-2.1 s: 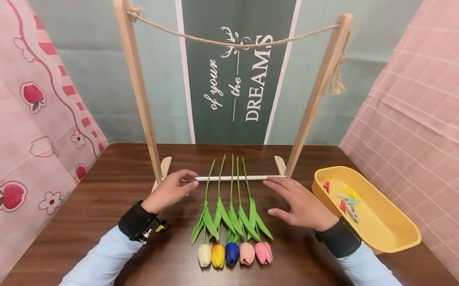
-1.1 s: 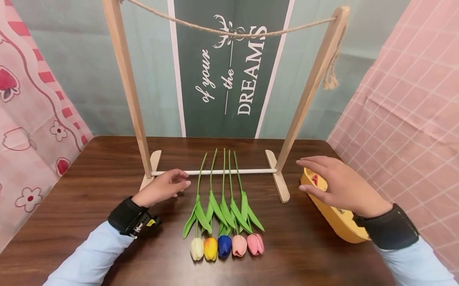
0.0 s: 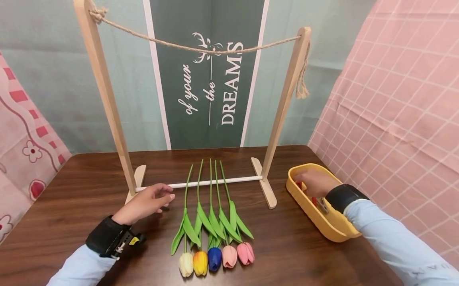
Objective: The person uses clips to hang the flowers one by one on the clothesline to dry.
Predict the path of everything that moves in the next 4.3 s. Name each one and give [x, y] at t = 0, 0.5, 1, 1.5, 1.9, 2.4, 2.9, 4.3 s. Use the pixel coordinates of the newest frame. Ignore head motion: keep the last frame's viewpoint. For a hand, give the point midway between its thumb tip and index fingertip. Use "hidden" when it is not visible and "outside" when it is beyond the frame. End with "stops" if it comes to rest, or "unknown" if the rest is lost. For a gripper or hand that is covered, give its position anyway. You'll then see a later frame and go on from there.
red clothespin: [299, 185] [300, 186] [300, 186] [300, 184] [308, 176] [315, 164] [293, 160] [240, 168]
left hand: [175, 196] [175, 197] [176, 197] [176, 198] [175, 197] [175, 197] [175, 195] [189, 200]
right hand: [308, 190] [307, 191] [303, 189] [305, 189] [310, 183] [317, 169] [294, 164] [244, 175]

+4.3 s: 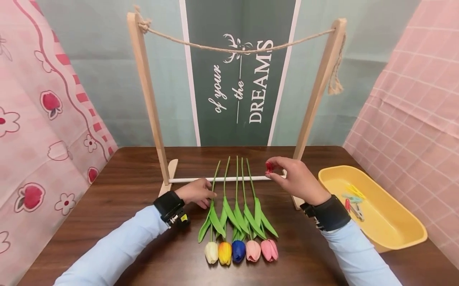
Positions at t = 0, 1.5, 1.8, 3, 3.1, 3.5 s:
white tulip: [212, 211] [194, 192] [188, 178] [184, 130] [184, 127] [182, 119]
red clothespin: [270, 167] [255, 146] [251, 127] [214, 50] [210, 42] [193, 25]
left hand: [217, 195] [198, 177] [193, 165] [190, 122] [191, 119] [189, 111]
right hand: [272, 173] [259, 150] [255, 130] [220, 40] [215, 32] [202, 12]

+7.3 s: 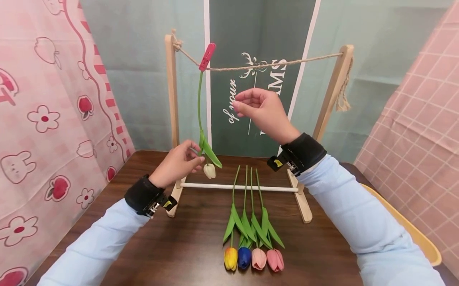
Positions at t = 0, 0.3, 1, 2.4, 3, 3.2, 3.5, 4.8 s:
left hand: [205, 157] [209, 164] [220, 175] [231, 189] [228, 190] [229, 191] [229, 192] [230, 194]
right hand: [239, 102] [244, 116] [262, 143] [296, 179] [319, 181] [331, 179] [341, 178] [363, 217]

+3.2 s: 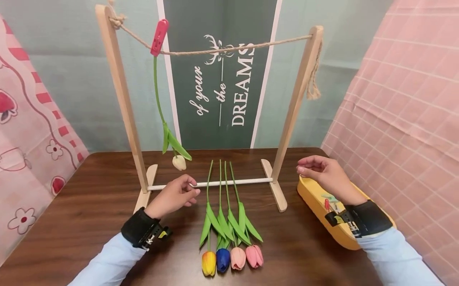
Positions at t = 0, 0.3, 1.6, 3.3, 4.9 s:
right hand: [304, 169] [313, 167] [333, 202] [333, 207] unknown

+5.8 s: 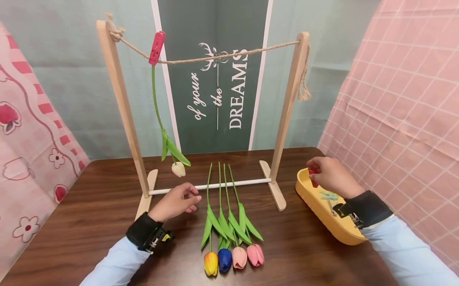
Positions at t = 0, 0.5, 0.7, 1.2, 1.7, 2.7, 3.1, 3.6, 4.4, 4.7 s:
yellow-orange tulip: [209, 218] [209, 218] [209, 218] [209, 218] [210, 219] [211, 213] [212, 207] [213, 195] [205, 167] [202, 155]
red clothespin: [313, 176] [295, 174] [286, 173] [267, 172] [254, 172] [248, 168] [245, 158] [242, 132] [227, 90] [224, 73]
left hand: [202, 199] [203, 199] [204, 199] [211, 197] [214, 197] [214, 194] [217, 187] [218, 174] [211, 152] [207, 143]
right hand: [315, 172] [297, 170] [288, 170] [268, 169] [256, 169] [250, 164] [248, 152] [246, 124] [232, 79] [230, 61]

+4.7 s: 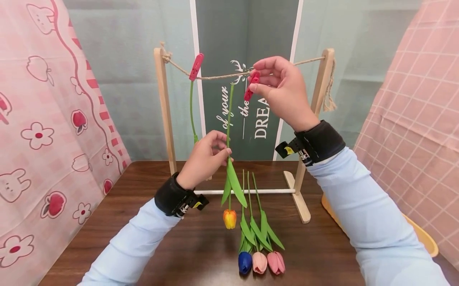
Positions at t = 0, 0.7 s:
yellow-orange tulip: [229, 158] [226, 139]
red clothespin: [252, 86] [240, 65]
left hand: [234, 147] [230, 132]
right hand: [257, 75] [246, 51]

